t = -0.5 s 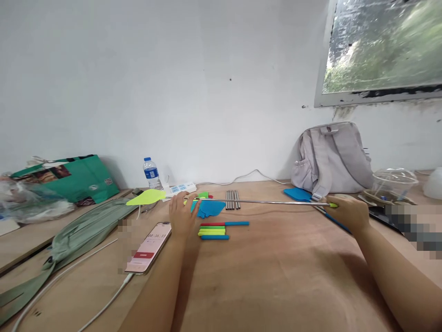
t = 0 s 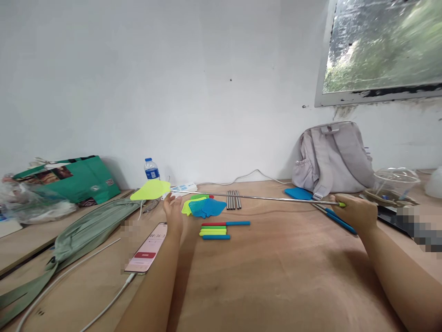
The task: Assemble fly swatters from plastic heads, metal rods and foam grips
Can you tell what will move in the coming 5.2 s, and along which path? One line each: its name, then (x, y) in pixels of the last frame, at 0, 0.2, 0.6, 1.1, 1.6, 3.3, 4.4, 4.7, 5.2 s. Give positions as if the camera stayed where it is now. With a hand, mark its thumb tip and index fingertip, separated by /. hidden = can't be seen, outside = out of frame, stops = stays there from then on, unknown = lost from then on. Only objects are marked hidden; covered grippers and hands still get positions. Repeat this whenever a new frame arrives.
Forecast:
yellow-green telescopic fly swatter: (242, 196) (242, 205) (242, 206) (248, 208) (248, 208) (245, 210) (242, 210) (243, 208) (247, 206)
left hand: (180, 197)/(175, 194) (161, 197)/(166, 197) (158, 198)/(159, 197) (149, 205)/(155, 202) (154, 207)/(153, 204) (152, 209)/(142, 204) stops
right hand: (332, 200)/(339, 206) (335, 199)/(343, 207) (339, 200)/(344, 206) (342, 200)/(347, 205) (337, 206)/(343, 209) (330, 211)/(336, 215) (326, 214)/(330, 219) (327, 212)/(331, 217) (328, 206)/(331, 206)

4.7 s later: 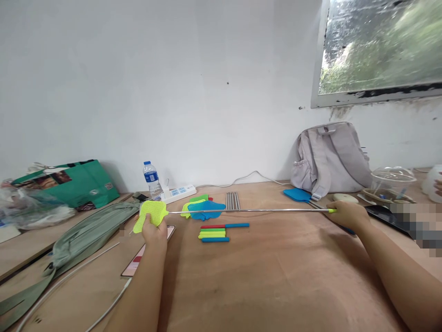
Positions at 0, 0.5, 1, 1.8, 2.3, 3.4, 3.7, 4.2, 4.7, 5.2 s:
yellow-green telescopic fly swatter: (242, 210) (246, 207) (244, 205) (243, 210) (243, 213) (242, 214) (265, 196) (305, 199) (309, 203) (312, 207)
left hand: (148, 214)/(138, 207) (149, 214)/(138, 208) (167, 207)/(163, 200) (198, 207)/(193, 200) (212, 206)/(203, 199) (212, 206)/(212, 197) (228, 219)/(229, 212) (228, 225)/(234, 226) (229, 226)/(234, 228) (231, 226)/(237, 221)
right hand: (326, 213)/(330, 217) (327, 207)/(329, 207) (311, 207)/(312, 209) (288, 214)/(290, 220) (271, 223)/(271, 229) (269, 231)/(262, 225) (284, 215)/(281, 208) (321, 210)/(320, 205) (317, 214)/(314, 211) (259, 221)/(254, 217)

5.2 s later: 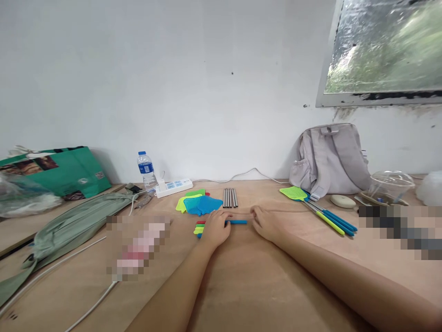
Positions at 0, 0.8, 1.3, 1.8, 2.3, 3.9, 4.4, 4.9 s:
blue foam grip: (236, 222) (234, 221) (233, 219) (234, 213) (235, 213) (241, 214) (243, 216) (245, 213)
telescopic metal rod: (236, 197) (235, 198) (240, 198) (266, 192) (261, 198) (253, 204) (251, 205) (259, 202)
left hand: (228, 222)/(234, 218) (226, 222)/(231, 217) (227, 223)/(233, 220) (230, 219)/(234, 214) (230, 220)/(234, 214) (240, 219)/(243, 212) (242, 222)/(243, 216) (224, 209)/(224, 203)
right hand: (256, 218)/(251, 214) (238, 208)/(238, 206) (243, 204)/(245, 200) (256, 194)/(258, 196) (253, 202)/(253, 201) (250, 200)/(235, 207) (245, 200)/(234, 211) (255, 197)/(249, 205)

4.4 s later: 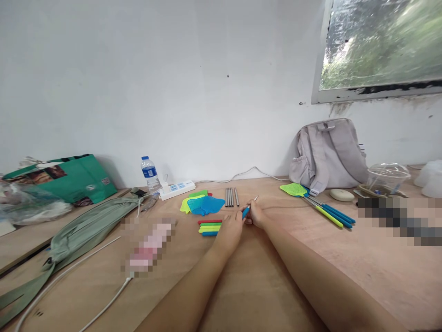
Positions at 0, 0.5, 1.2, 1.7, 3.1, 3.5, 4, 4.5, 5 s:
blue foam grip: (244, 213) (246, 210) (261, 208) (261, 209) (261, 212) (264, 210) (266, 205) (266, 210) (266, 211)
telescopic metal rod: (252, 203) (259, 199) (275, 200) (274, 200) (273, 199) (275, 192) (272, 185) (265, 191) (266, 191)
left hand: (244, 219)/(244, 213) (226, 207)/(226, 202) (209, 212)/(203, 210) (208, 213)/(206, 210) (204, 212)/(203, 210) (199, 211)/(203, 210) stops
right hand: (246, 199)/(235, 209) (255, 195)/(250, 203) (271, 195)/(271, 200) (271, 195)/(271, 201) (270, 192)/(270, 201) (274, 187)/(271, 197) (262, 174)/(269, 179) (262, 175)/(268, 183) (263, 177)/(268, 186)

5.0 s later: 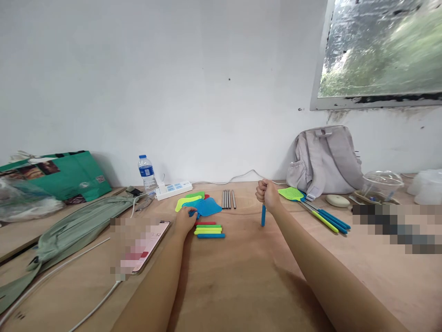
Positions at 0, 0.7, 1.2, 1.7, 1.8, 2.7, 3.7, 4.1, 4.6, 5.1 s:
blue foam grip: (263, 214) (264, 214) (265, 215) (266, 216) (266, 214) (276, 219) (272, 230) stops
telescopic metal rod: (264, 195) (265, 194) (251, 196) (261, 196) (262, 195) (270, 198) (251, 221) (251, 221) (250, 222) (254, 219)
blue plastic swatter head: (207, 207) (207, 207) (200, 205) (195, 206) (192, 211) (211, 198) (220, 211) (218, 208) (222, 201) (222, 202)
left hand: (196, 212)/(196, 210) (194, 211)/(194, 211) (186, 207)/(186, 207) (179, 209)/(178, 210) (179, 211)/(180, 209) (211, 213)/(209, 211) (232, 215)/(227, 212) (232, 212)/(228, 210) (235, 213)/(230, 212) (239, 211)/(232, 207)
right hand: (261, 181)/(266, 189) (263, 182)/(268, 191) (248, 201)/(254, 208) (261, 210)/(261, 210) (261, 210)/(261, 208) (270, 213)/(268, 211) (263, 232)/(262, 234) (262, 231)/(259, 234) (263, 233)/(262, 236) (267, 230)/(268, 228)

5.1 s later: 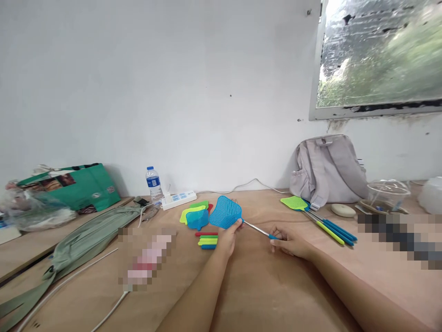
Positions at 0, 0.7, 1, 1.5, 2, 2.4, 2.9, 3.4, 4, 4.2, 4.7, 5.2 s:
blue foam grip: (277, 240) (285, 248) (277, 251) (263, 239) (271, 235) (271, 232) (272, 229) (278, 225) (289, 223) (285, 227) (333, 252) (341, 257)
telescopic metal rod: (258, 230) (260, 230) (253, 228) (251, 228) (255, 226) (256, 226) (252, 221) (254, 219) (249, 216) (248, 217) (262, 226) (261, 228)
blue plastic swatter head: (225, 212) (229, 206) (227, 203) (224, 207) (223, 210) (224, 209) (219, 208) (211, 207) (188, 205) (194, 205) (213, 209) (215, 210)
left hand: (242, 221)/(236, 218) (245, 220)/(241, 216) (240, 215)/(238, 215) (241, 215)/(242, 214) (245, 217)/(240, 218) (246, 217)/(241, 217) (241, 214)/(237, 214) (235, 211)/(230, 211) (211, 206)/(208, 205) (216, 207)/(213, 206) (230, 211)/(233, 214) (232, 212)/(233, 214)
right hand: (270, 241)/(272, 239) (273, 237)/(275, 240) (261, 236)/(264, 242) (257, 236)/(260, 243) (261, 231)/(256, 233) (264, 229)/(266, 239) (265, 228)/(260, 229) (270, 226)/(263, 224) (281, 224)/(278, 224) (276, 228)/(275, 228) (262, 229)/(259, 229) (261, 229)/(259, 232)

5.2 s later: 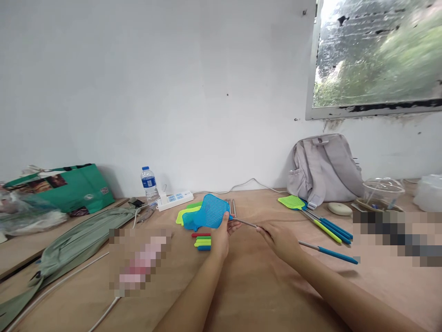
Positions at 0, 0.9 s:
telescopic metal rod: (258, 228) (242, 235)
blue plastic swatter head: (211, 210) (171, 212)
left hand: (229, 212)/(230, 214) (189, 211)/(196, 222)
right hand: (258, 229)/(256, 232) (251, 241)/(253, 247)

